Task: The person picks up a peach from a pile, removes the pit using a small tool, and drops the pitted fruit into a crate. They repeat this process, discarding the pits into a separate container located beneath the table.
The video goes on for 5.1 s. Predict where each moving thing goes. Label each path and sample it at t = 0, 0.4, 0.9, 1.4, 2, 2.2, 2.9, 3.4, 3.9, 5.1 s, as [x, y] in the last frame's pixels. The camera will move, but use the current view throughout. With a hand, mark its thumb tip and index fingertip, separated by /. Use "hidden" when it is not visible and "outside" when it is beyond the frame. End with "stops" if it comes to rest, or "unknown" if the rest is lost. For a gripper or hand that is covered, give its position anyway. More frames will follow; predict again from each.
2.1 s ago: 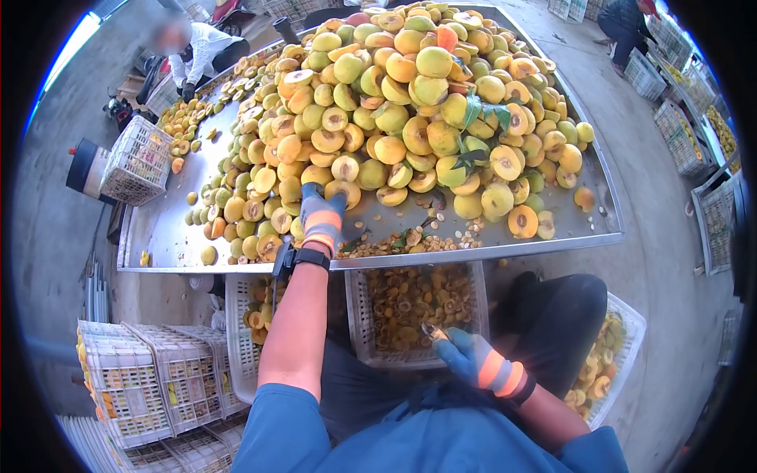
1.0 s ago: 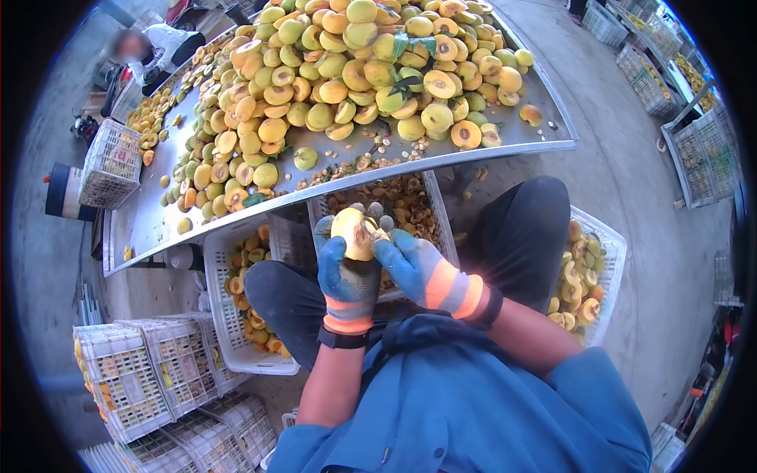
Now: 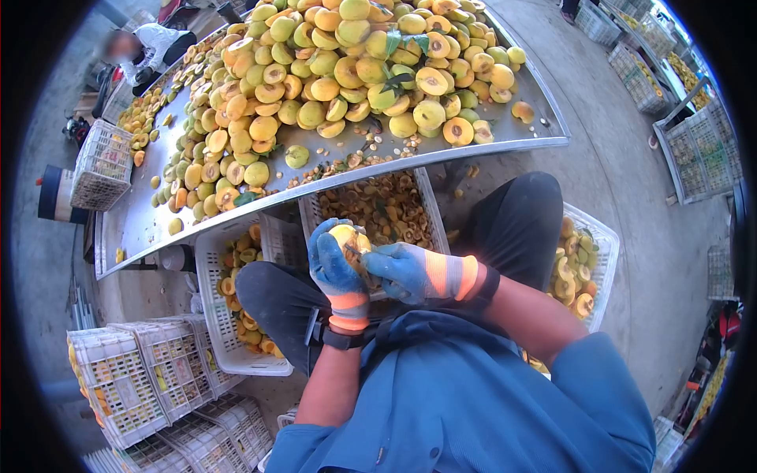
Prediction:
metal loop pitting tool: [363, 251] [363, 256] [365, 262] [368, 268] [372, 277] [373, 281] [374, 250] [373, 248] [376, 229] [354, 252]
yellow peach half: [349, 244] [352, 249] [354, 254] [357, 263] [364, 262] [368, 263] [304, 255] hidden hidden hidden
small greenish peach half: [297, 156] [297, 156] [297, 156] [297, 156] [297, 156] [297, 156] [297, 156] [297, 156] [281, 153] [340, 249]
left hand: [328, 236]/[337, 221] [333, 240]/[343, 229] [336, 246]/[343, 236] [343, 252]/[346, 241] [332, 253]/[356, 245] [336, 253]/[365, 244] [291, 242]/[294, 234] [228, 217]/[215, 208] [275, 156]/[279, 137] [321, 243]/[335, 232]
right hand: [363, 258]/[368, 275] [363, 269]/[370, 282] [366, 266]/[378, 292] [366, 274]/[380, 296] [367, 281]/[383, 301] [371, 283]/[386, 305] [379, 259]/[385, 280] [378, 258]/[382, 272] [382, 245]/[381, 252] [365, 274]/[356, 266]

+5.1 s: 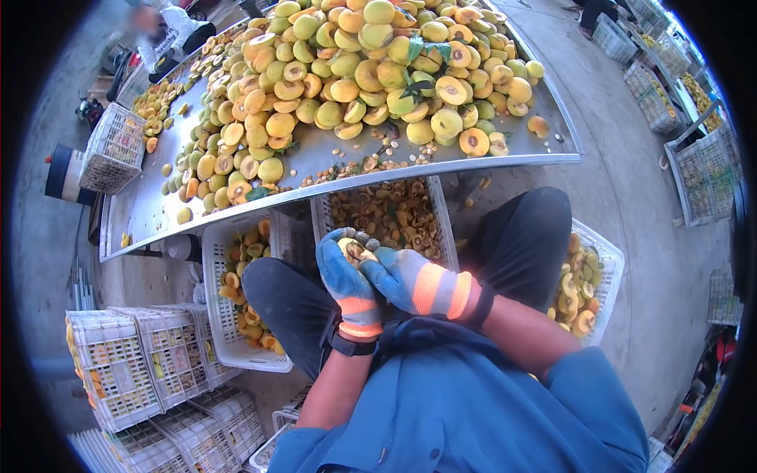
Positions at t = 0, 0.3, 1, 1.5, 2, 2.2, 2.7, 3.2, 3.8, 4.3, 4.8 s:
metal loop pitting tool: [365, 255] [364, 259] [371, 277] [391, 283] [391, 257] [386, 258] [406, 236] [357, 221] [363, 263] [367, 266] [383, 284]
small greenish peach half: [352, 251] [351, 249] [360, 267] [382, 263] [234, 273] hidden hidden hidden hidden hidden hidden
yellow peach half: [348, 130] [348, 130] [348, 130] [348, 130] [348, 130] [348, 130] [357, 136] [335, 220] [349, 257] [360, 255] [376, 261]
left hand: [334, 244]/[349, 234] [333, 239]/[351, 231] [338, 251]/[360, 249] [359, 242]/[387, 249] [233, 262]/[224, 255] [231, 232]/[217, 226] [358, 129]/[345, 130] [333, 212]/[331, 193] [358, 243]/[354, 239] [323, 233]/[364, 231] [342, 237]/[381, 245]
right hand: [375, 278]/[367, 269] [371, 281]/[364, 275] [370, 283]/[378, 303] [395, 274]/[402, 299] [395, 268]/[400, 270] [388, 270]/[393, 272] [417, 262]/[406, 242] [367, 241]/[363, 233] [374, 286]/[371, 277] [373, 271]/[383, 299] [386, 275]/[397, 304]

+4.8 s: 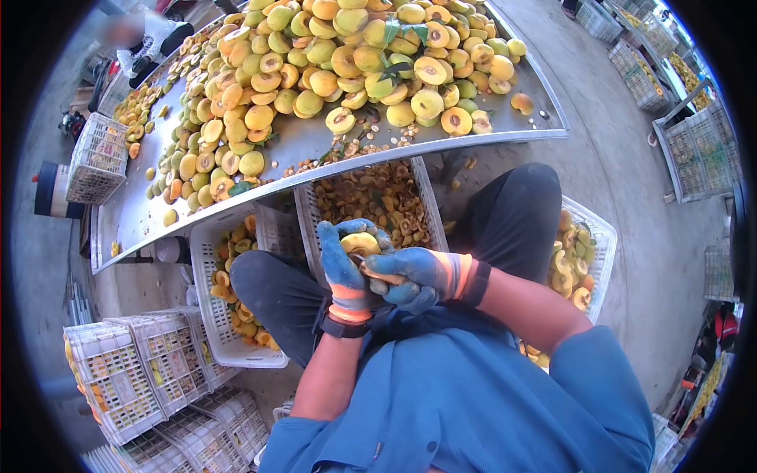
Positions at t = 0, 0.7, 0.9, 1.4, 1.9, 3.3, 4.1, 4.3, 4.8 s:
metal loop pitting tool: [368, 270] [371, 246] [388, 232] [378, 178] [348, 216] [354, 239] [359, 254] [363, 254] [365, 252]
pale yellow peach half: [341, 119] [341, 119] [341, 115] [331, 150] [330, 213] [341, 228] [352, 241] stops
left hand: [323, 224]/[364, 230] [270, 165]/[255, 155] [345, 114]/[321, 106] [304, 139]/[319, 138] [288, 208]/[317, 188] [322, 222]/[338, 211] [342, 230]/[352, 227] [343, 232]/[352, 228] [332, 226]/[352, 222]
right hand: [371, 260]/[384, 289] [377, 259]/[375, 261] [409, 259]/[391, 238] [382, 204]/[380, 206] [355, 233]/[350, 226] [361, 261]/[351, 254] [360, 253]/[378, 282] [361, 252]/[380, 281] [364, 251]/[383, 276]

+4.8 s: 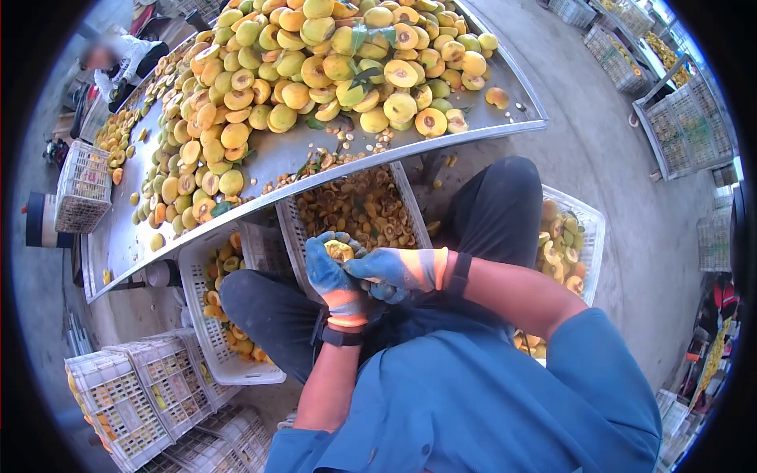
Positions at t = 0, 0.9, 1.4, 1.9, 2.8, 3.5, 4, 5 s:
metal loop pitting tool: [347, 264] [370, 279] [362, 281] [354, 245] [337, 191] [324, 239] [325, 247] [332, 263]
pale yellow peach half: [338, 252] [358, 257] [342, 253] [185, 313] hidden hidden hidden hidden
yellow-green peach half: [283, 118] [283, 118] [283, 118] [283, 118] [277, 183] [309, 238] [309, 241] [324, 259]
left hand: [312, 241]/[332, 235] [331, 241]/[359, 242] [308, 237]/[337, 235] [190, 289]/[178, 286] [254, 178]/[276, 163] [285, 237]/[295, 216] [287, 242]/[297, 225] [326, 247]/[325, 243]
right hand: [345, 263]/[366, 286] [362, 272]/[377, 291] [363, 272]/[377, 300] [359, 259]/[358, 264] [344, 208]/[343, 217] [331, 259]/[330, 253] [340, 271]/[328, 261] [344, 290]/[337, 284]

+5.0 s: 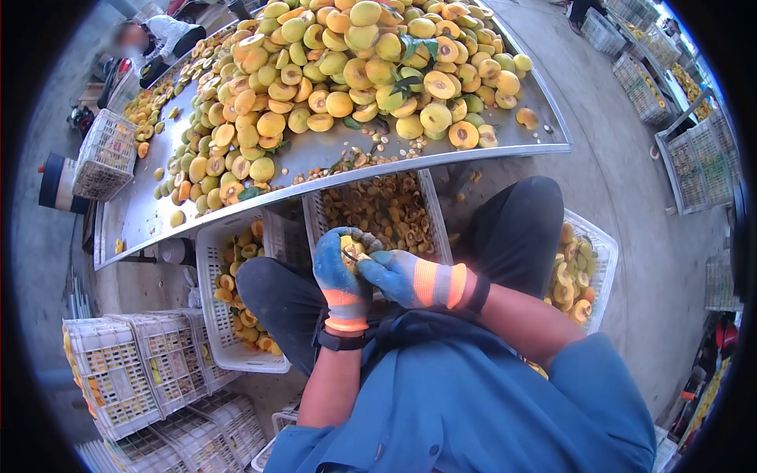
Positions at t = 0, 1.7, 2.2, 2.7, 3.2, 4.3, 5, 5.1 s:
metal loop pitting tool: [360, 257] [359, 277] [384, 239] [420, 12] [343, 91] [368, 249] stops
yellow-green peach half: [351, 252] [282, 265] hidden hidden hidden hidden hidden hidden
orange-yellow peach half: [319, 122] [319, 122] [319, 122] [362, 119] [298, 165] [353, 245] [360, 245] [360, 247]
left hand: [358, 239]/[357, 236] [290, 247]/[281, 246] [304, 159]/[287, 143] [354, 119]/[345, 100] [284, 155]/[288, 148] [332, 237]/[346, 222] [338, 236]/[353, 220] [340, 235]/[357, 223]
right hand: [369, 283]/[361, 278] [368, 281]/[378, 298] [387, 252]/[388, 250] [417, 24]/[417, 10] [367, 101]/[348, 86] [371, 264]/[368, 266] [382, 285]/[369, 259] [382, 283]/[370, 263]

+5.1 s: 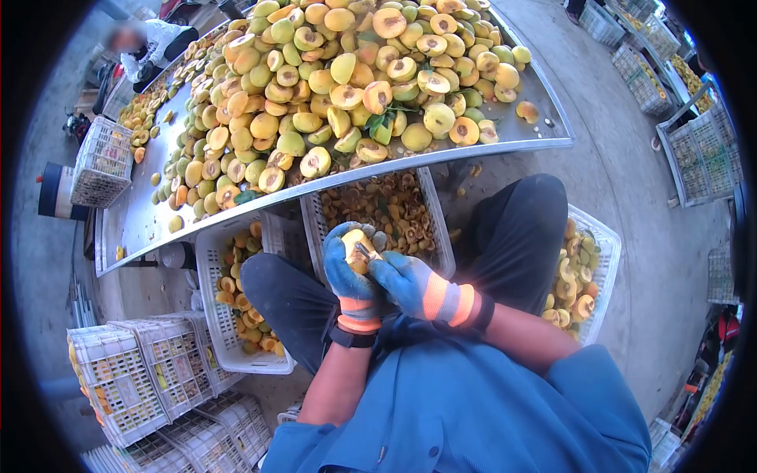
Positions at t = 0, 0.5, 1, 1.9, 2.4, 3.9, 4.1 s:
metal loop pitting tool: [371, 255] [371, 269] [389, 275] [378, 258] [360, 220] [363, 263] [363, 267]
yellow peach half: [315, 162] [315, 162] [315, 162] [320, 151] [333, 217] [351, 252] [355, 253]
left hand: [336, 241]/[354, 228] [328, 238]/[357, 234] [352, 234]/[364, 234] [328, 154]/[304, 152] [325, 218]/[331, 196] [323, 237]/[350, 232] [329, 239]/[352, 233]
right hand: [381, 288]/[368, 268] [375, 273]/[377, 292] [390, 262]/[395, 294] [392, 273]/[383, 266] [364, 232]/[362, 236] [361, 280]/[368, 286] [360, 271]/[375, 297]

